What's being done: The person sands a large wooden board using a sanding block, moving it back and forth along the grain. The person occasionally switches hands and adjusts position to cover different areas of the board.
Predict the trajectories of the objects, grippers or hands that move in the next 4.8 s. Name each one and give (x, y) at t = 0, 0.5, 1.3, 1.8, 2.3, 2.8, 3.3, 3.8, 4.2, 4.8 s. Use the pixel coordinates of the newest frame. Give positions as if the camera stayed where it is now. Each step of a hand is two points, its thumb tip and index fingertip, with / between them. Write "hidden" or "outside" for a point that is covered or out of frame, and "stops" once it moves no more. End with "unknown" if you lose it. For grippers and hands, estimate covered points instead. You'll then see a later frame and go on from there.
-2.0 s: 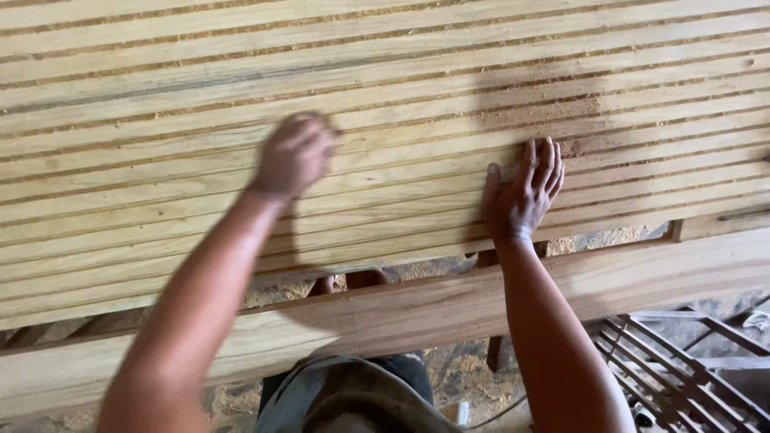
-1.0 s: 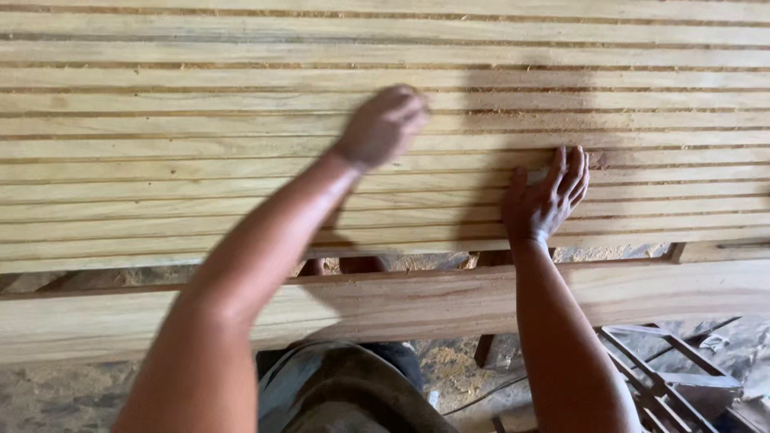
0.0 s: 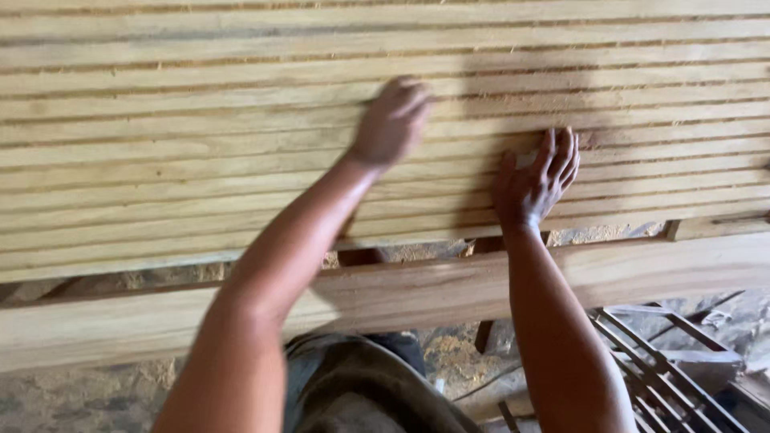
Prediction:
small brown sanding block: (416, 89) (320, 93) (421, 87) (436, 82) (358, 110) (166, 116) (390, 96) (418, 75) (290, 131) (323, 124)
left hand: (425, 111)/(425, 104) (327, 107)/(322, 110) (417, 98)/(418, 107) (429, 98)/(434, 104) (368, 114)/(365, 121) (203, 116)/(198, 130) (417, 106)/(415, 96) (460, 103)/(461, 90) (272, 120)/(264, 107) (172, 114)/(114, 106)
right hand: (509, 159)/(551, 135) (513, 157)/(553, 136) (510, 160)/(553, 139) (511, 163)/(551, 141) (510, 161)/(551, 137) (507, 162)/(545, 137) (498, 162)/(531, 136) (469, 160)/(502, 136) (460, 165)/(490, 141) (334, 118)/(321, 120)

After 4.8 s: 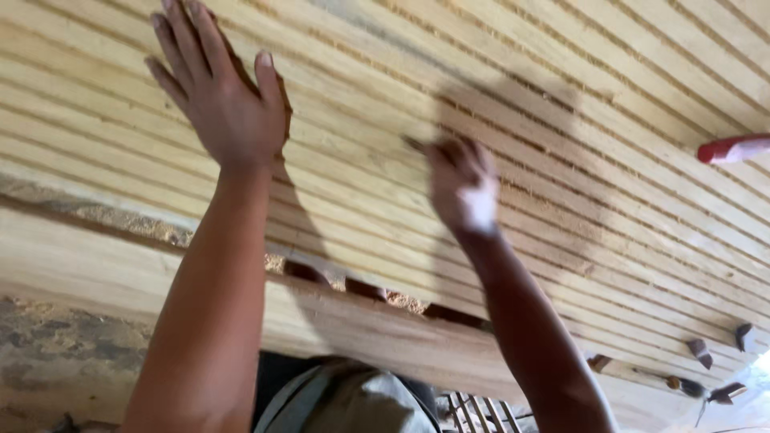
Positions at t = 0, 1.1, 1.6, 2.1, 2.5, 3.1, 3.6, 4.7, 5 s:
small brown sanding block: (423, 147) (357, 113) (365, 114) (303, 86) (476, 158) (470, 158) (465, 165) (620, 206) (554, 179)
left hand: (262, 50)/(193, 2) (260, 53)/(191, 4) (259, 57)/(192, 10) (263, 59)/(196, 14) (265, 64)/(200, 18) (260, 64)/(199, 21) (253, 67)/(189, 24) (326, 65)/(275, 17) (449, 79)/(405, 23)
right hand: (437, 147)/(425, 142) (362, 107)/(350, 106) (382, 112)/(367, 115) (334, 111)/(316, 96) (479, 161)/(466, 154) (467, 164)/(456, 160) (444, 161)/(445, 160) (617, 212)/(601, 194) (562, 185)/(542, 175)

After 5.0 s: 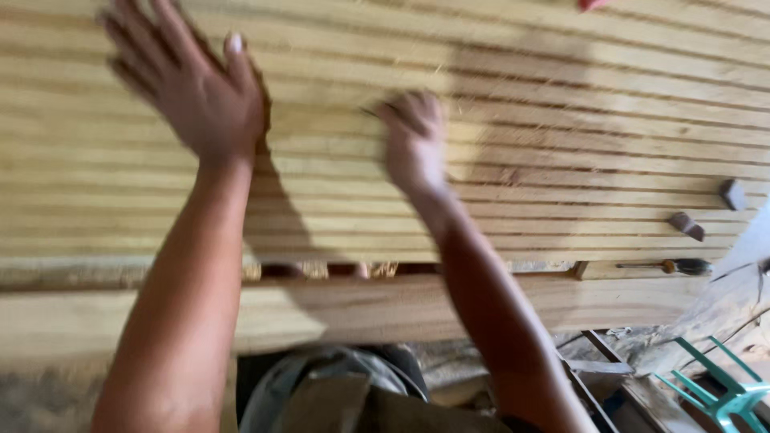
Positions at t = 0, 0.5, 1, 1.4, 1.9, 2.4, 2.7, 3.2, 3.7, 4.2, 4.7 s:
small brown sanding block: (385, 111) (399, 111) (407, 109) (431, 119) (427, 118) (423, 115) (343, 116) (343, 121) (379, 116) (289, 117) (275, 121)
left hand: (229, 46)/(153, 5) (229, 51)/(154, 12) (226, 54)/(151, 12) (222, 55)/(148, 15) (218, 54)/(143, 16) (211, 52)/(135, 15) (210, 51)/(135, 14) (206, 52)/(128, 16) (207, 49)/(131, 17) (212, 48)/(135, 11) (199, 62)/(135, 22)
right hand: (397, 114)/(373, 111) (408, 117)/(379, 112) (413, 117)/(389, 113) (426, 107)/(407, 109) (428, 109)/(404, 109) (420, 100)/(404, 112) (357, 109)/(348, 119) (360, 117)/(342, 120) (382, 108)/(365, 115) (304, 109)/(286, 113) (291, 128)/(289, 126)

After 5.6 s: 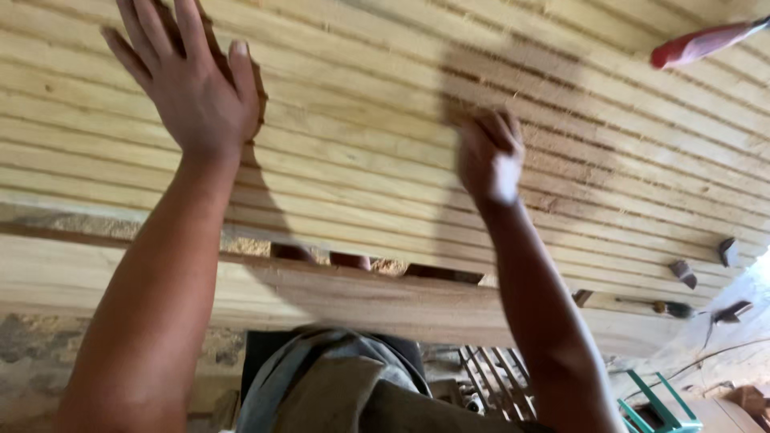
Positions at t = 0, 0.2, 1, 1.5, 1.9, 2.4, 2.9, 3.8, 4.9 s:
small brown sanding block: (462, 120) (355, 93) (437, 118) (461, 122) (403, 109) (392, 98) (470, 116) (563, 152) (579, 138)
left hand: (236, 47)/outside (235, 43)/outside (248, 43)/outside (242, 48)/outside (257, 48)/outside (267, 66)/(231, 3) (264, 57)/outside (259, 38)/outside (289, 53)/outside
right hand: (458, 123)/(448, 120) (376, 98)/(367, 98) (422, 113)/(417, 112) (454, 120)/(443, 121) (428, 112)/(400, 107) (408, 111)/(394, 104) (484, 125)/(464, 114) (565, 147)/(557, 151) (576, 143)/(573, 133)

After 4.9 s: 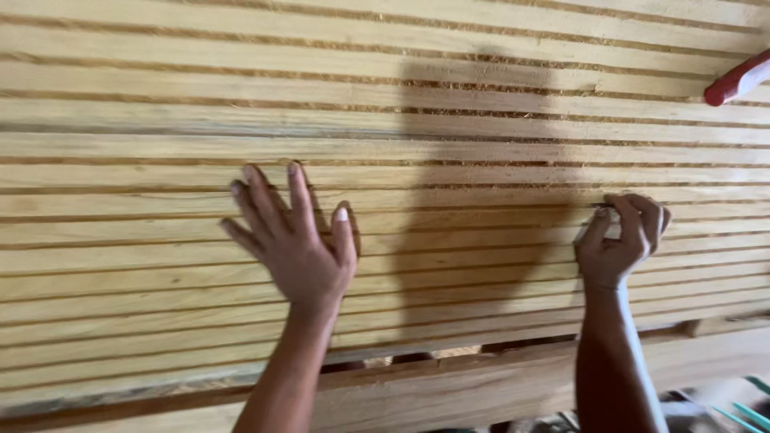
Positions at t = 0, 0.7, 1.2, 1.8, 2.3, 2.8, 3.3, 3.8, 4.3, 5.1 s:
small brown sanding block: (609, 207) (595, 222) (584, 213) (502, 217) (482, 219) (433, 217) (413, 224) (399, 222) (391, 224) (415, 228)
left hand: (339, 210)/(287, 170) (315, 212)/(274, 163) (330, 215)/(285, 168) (309, 203)/(253, 164) (289, 197)/(243, 160) (275, 207)/(231, 171) (271, 208)/(231, 172) (273, 211)/(233, 173) stops
right hand: (608, 211)/(602, 203) (599, 227)/(602, 218) (590, 219)/(597, 210) (510, 218)/(491, 215) (488, 216)/(476, 221) (440, 223)/(427, 224) (416, 220)/(406, 224) (406, 222)/(394, 223) (397, 221)/(386, 224) (416, 220)/(404, 225)

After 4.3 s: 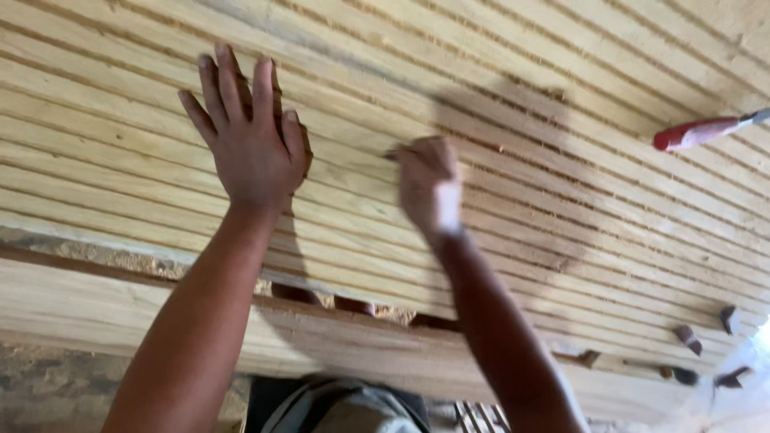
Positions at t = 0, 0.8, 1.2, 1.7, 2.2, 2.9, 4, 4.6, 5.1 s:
small brown sanding block: (398, 155) (420, 167) (399, 160) (414, 164) (405, 159) (380, 146) (404, 157) (344, 149) (430, 225)
left hand: (287, 110)/(264, 59) (288, 114)/(267, 62) (287, 116)/(268, 63) (284, 115)/(265, 63) (282, 113)/(262, 58) (275, 112)/(257, 58) (347, 148)/(341, 114) (335, 147)/(335, 112) (401, 219)/(412, 199)
right hand: (405, 154)/(394, 153) (423, 159)/(410, 161) (401, 155)/(392, 159) (419, 156)/(405, 161) (415, 152)/(403, 152) (387, 145)/(372, 146) (405, 157)/(399, 153) (359, 144)/(351, 145) (413, 243)/(422, 232)

